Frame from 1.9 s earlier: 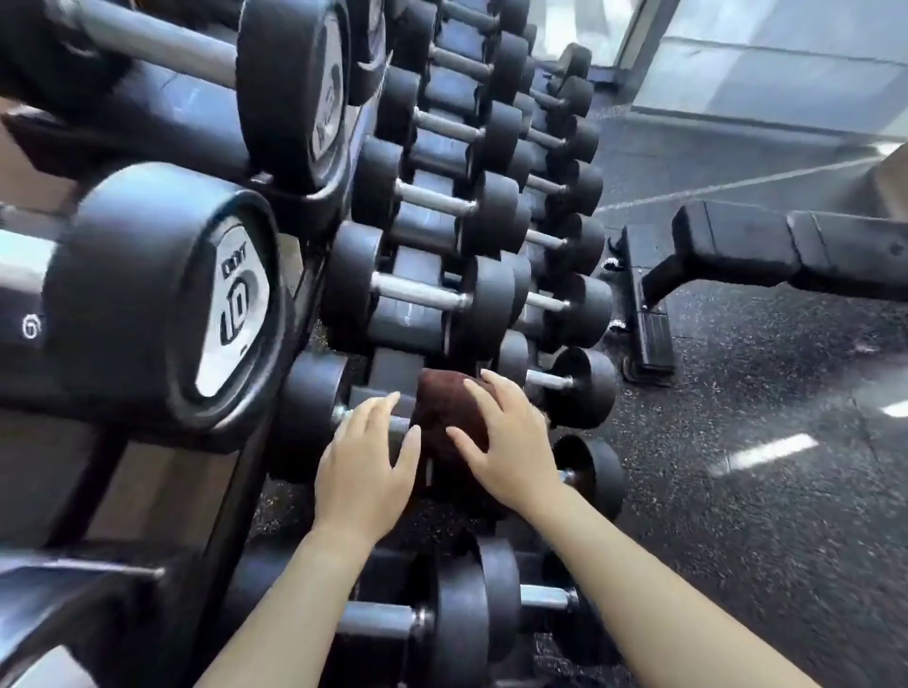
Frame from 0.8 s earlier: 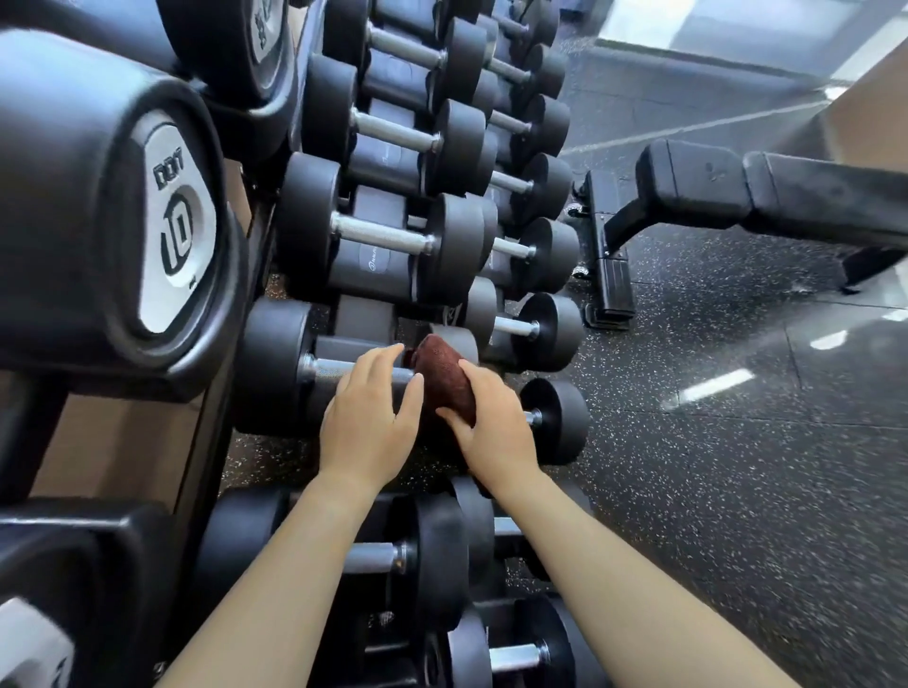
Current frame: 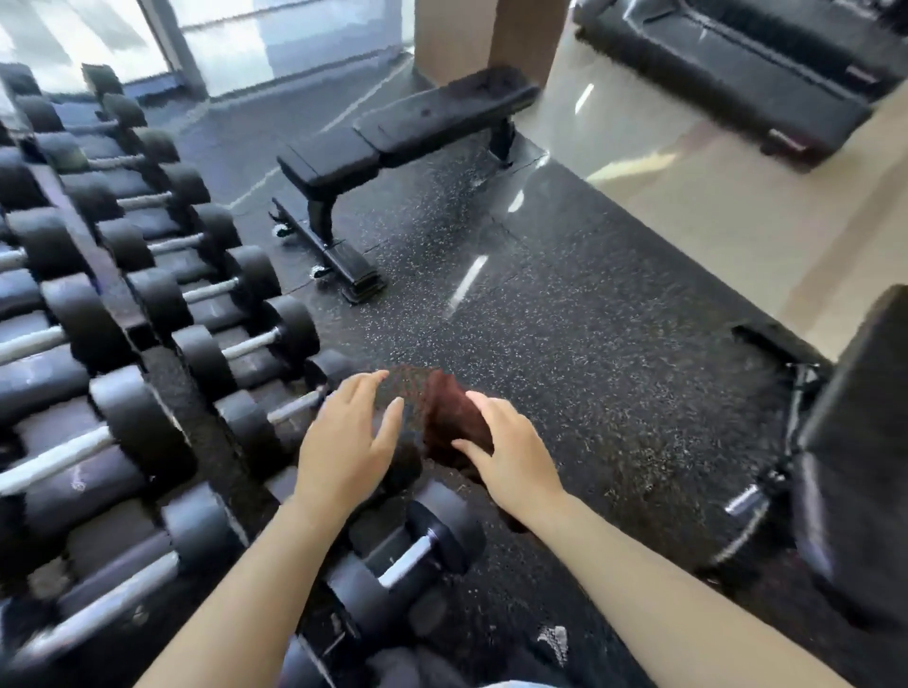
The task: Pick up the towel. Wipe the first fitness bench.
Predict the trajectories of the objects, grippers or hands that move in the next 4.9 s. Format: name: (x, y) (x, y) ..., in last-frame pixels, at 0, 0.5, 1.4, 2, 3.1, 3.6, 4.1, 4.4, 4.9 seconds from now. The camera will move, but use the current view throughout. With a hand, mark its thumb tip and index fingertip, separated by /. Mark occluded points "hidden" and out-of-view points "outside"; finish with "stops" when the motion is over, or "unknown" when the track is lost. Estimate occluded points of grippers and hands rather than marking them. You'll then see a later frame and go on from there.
brown towel: (454, 420) (868, 539) outside outside outside (902, 609) (899, 588) (901, 575) (899, 578)
left hand: (397, 403)/(386, 374) (872, 511)/(843, 469) outside outside (884, 567)/outside (896, 550)/outside (888, 542)/(905, 571) stops
right hand: (454, 436)/(467, 389) (868, 543)/(891, 511) outside outside outside (893, 586)/outside outside (902, 562)/outside outside

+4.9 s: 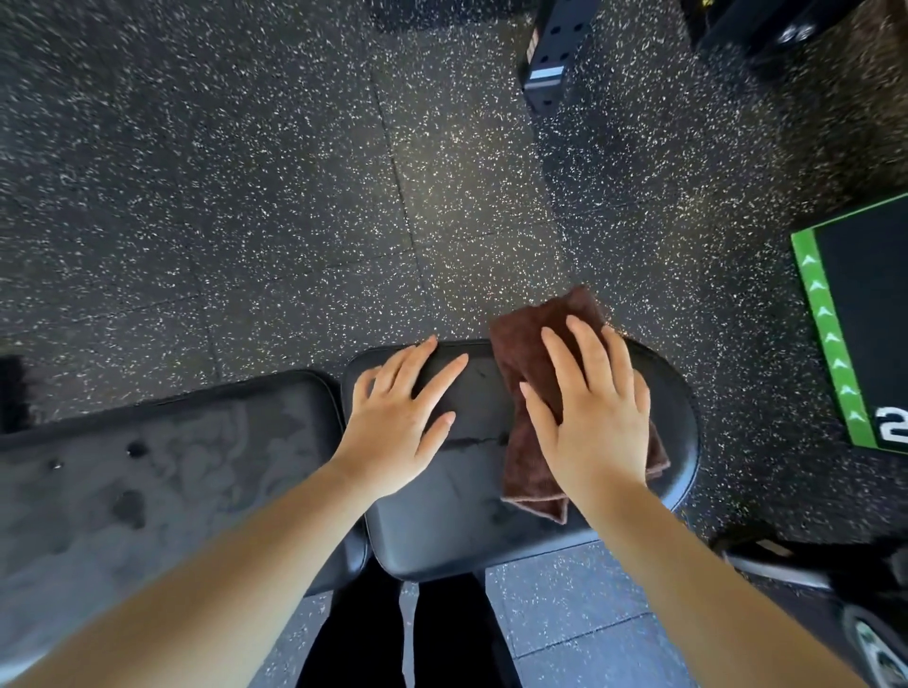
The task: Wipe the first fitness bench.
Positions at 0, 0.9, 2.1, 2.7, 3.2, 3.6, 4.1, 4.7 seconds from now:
brown towel: (565, 401) (430, 392) (584, 393) (665, 406) (674, 446) (574, 499) (515, 496) (417, 473)
left hand: (447, 412)/(456, 358) (298, 407)/(284, 367) (446, 369)/(443, 317) (607, 342)/(599, 330) (597, 341)/(592, 324) (518, 395)/(536, 339) (390, 459)/(409, 407) (303, 472)/(298, 421)
right hand: (532, 379)/(556, 334) (379, 361)/(389, 331) (563, 354)/(582, 321) (681, 355)/(699, 335) (677, 403)/(715, 375) (563, 470)/(585, 451) (483, 455)/(504, 430) (370, 459)/(380, 428)

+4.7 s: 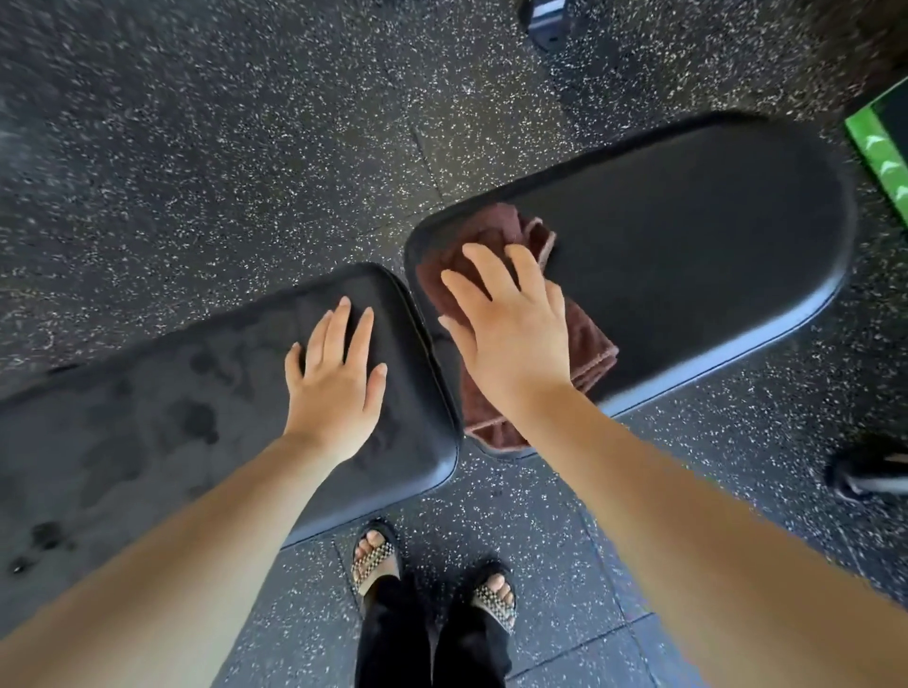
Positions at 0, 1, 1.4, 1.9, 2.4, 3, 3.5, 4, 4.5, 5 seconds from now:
brown towel: (508, 326) (644, 343) (664, 374) (676, 346) (375, 359) (339, 358) (335, 390) (332, 355) (332, 323) (264, 335)
left hand: (377, 364)/(363, 312) (454, 403)/(451, 340) (523, 389)/(521, 323) (507, 405)/(510, 339) (271, 428)/(256, 375) (221, 395)/(227, 349) (223, 396)/(231, 349) (223, 395)/(232, 350) (219, 393)/(227, 351) (142, 375)/(138, 352)
right hand: (452, 316)/(458, 281) (617, 318)/(623, 277) (659, 346)/(681, 314) (662, 315)/(681, 281) (344, 334)/(351, 303) (290, 359)/(304, 314) (296, 378)/(307, 347) (292, 346)/(301, 311) (288, 311)/(299, 268) (202, 327)/(216, 298)

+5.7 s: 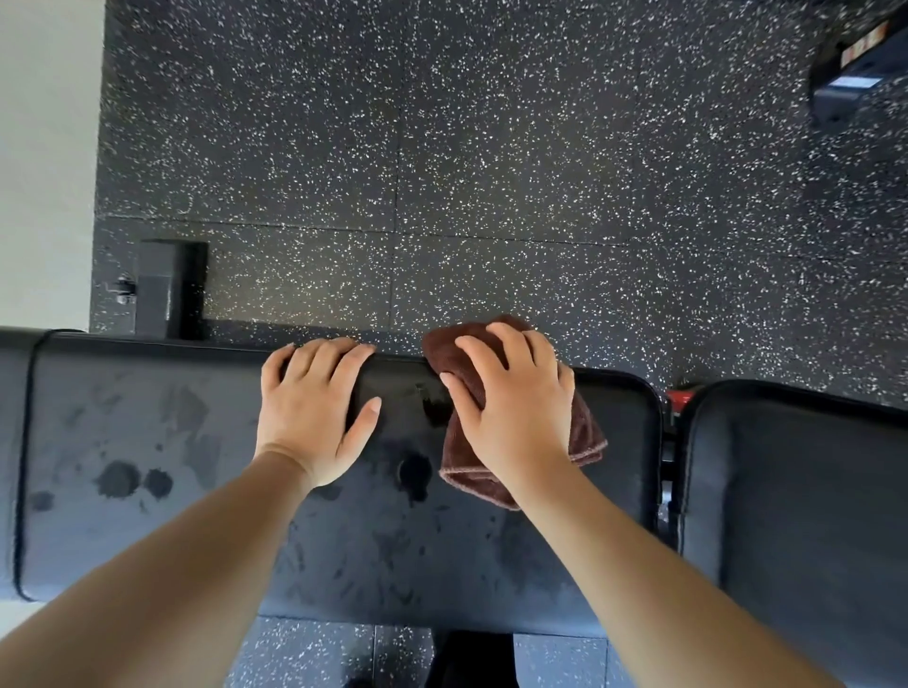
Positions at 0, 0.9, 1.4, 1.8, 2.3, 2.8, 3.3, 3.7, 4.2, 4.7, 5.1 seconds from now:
brown towel: (508, 409) (492, 446) (410, 420) (400, 403) (364, 494) (397, 574) (505, 596) (543, 622) (472, 622) (396, 625) (282, 574)
left hand: (371, 398)/(359, 355) (371, 397)/(364, 353) (296, 366)/(306, 347) (298, 367)/(308, 350) (287, 396)/(304, 353) (293, 502)/(293, 441) (349, 540)/(357, 483) (346, 541)/(354, 484) (346, 542)/(355, 486) (240, 562)/(279, 515) (169, 551)/(199, 495)
right hand: (453, 373)/(467, 346) (450, 409)/(472, 379) (375, 395)/(393, 366) (366, 353)/(385, 332) (333, 443)/(360, 415) (361, 547)/(377, 519) (478, 565)/(501, 538) (525, 605)/(543, 583) (453, 606)/(470, 586) (376, 608)/(397, 587) (249, 536)/(277, 503)

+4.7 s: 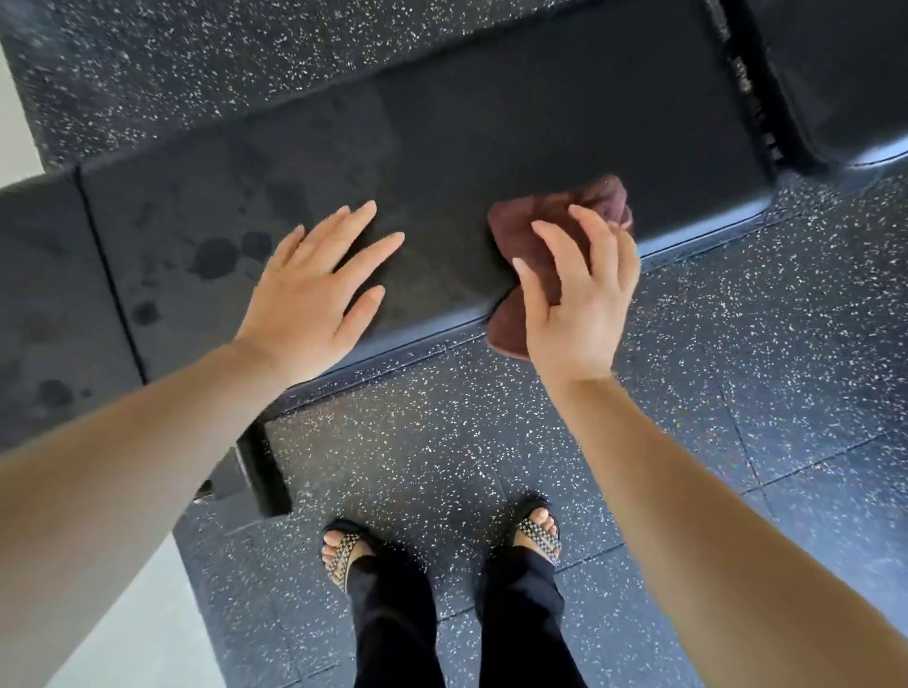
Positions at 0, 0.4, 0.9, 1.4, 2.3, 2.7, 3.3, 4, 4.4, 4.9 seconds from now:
brown towel: (553, 267) (420, 265) (408, 266) (396, 251) (376, 157) (384, 125) (356, 114) (260, 161) (244, 147) (227, 146)
left hand: (373, 283)/(390, 235) (297, 302)/(303, 246) (290, 301)/(303, 246) (298, 309)/(309, 252) (229, 133)/(229, 118) (227, 132)/(231, 133) (230, 136)/(234, 134) (107, 153)/(121, 176) (100, 153)/(123, 171) (106, 158)/(131, 175)
right hand: (528, 254)/(538, 230) (374, 216)/(386, 188) (359, 237)/(372, 199) (348, 225)/(359, 193) (326, 131)/(331, 97) (342, 119)/(345, 92) (309, 105)/(311, 80) (202, 151)/(208, 122) (185, 122)/(197, 103) (161, 113)/(172, 93)

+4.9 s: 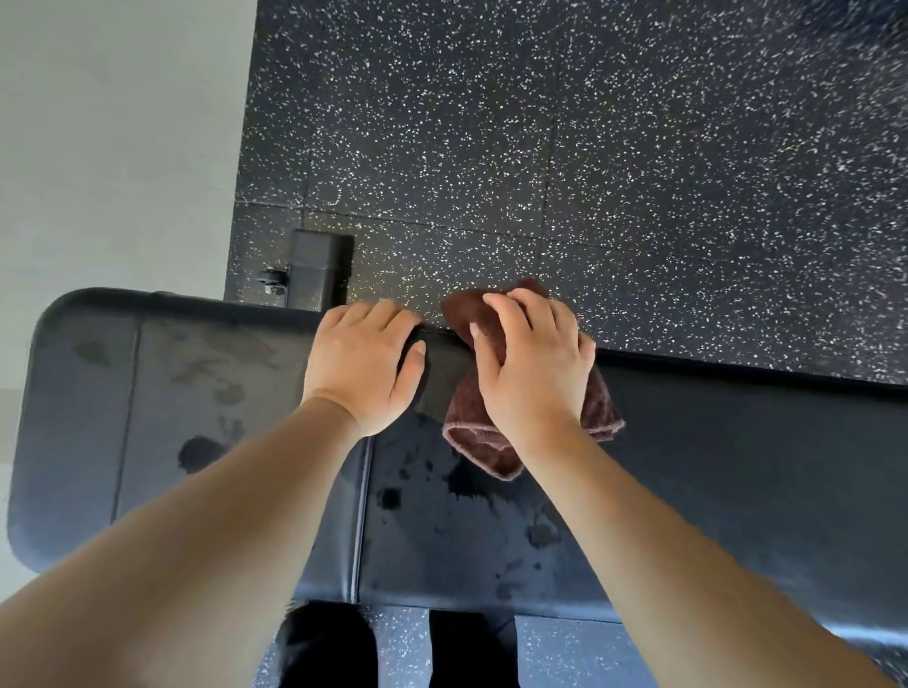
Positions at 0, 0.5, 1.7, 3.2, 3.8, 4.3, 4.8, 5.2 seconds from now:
brown towel: (522, 380) (509, 433) (420, 386) (458, 571) (425, 598) (372, 531) (338, 491) (349, 417)
left hand: (417, 343)/(409, 330) (418, 346)/(413, 323) (310, 341)/(312, 317) (339, 510)/(320, 433) (337, 507)/(321, 432) (237, 373)/(257, 324) stops
right hand: (482, 325)/(492, 297) (476, 395)/(494, 364) (378, 338)/(402, 314) (417, 547)/(433, 514) (393, 578)/(407, 543) (330, 469)/(356, 436) (289, 448)/(330, 401) (311, 360)/(342, 329)

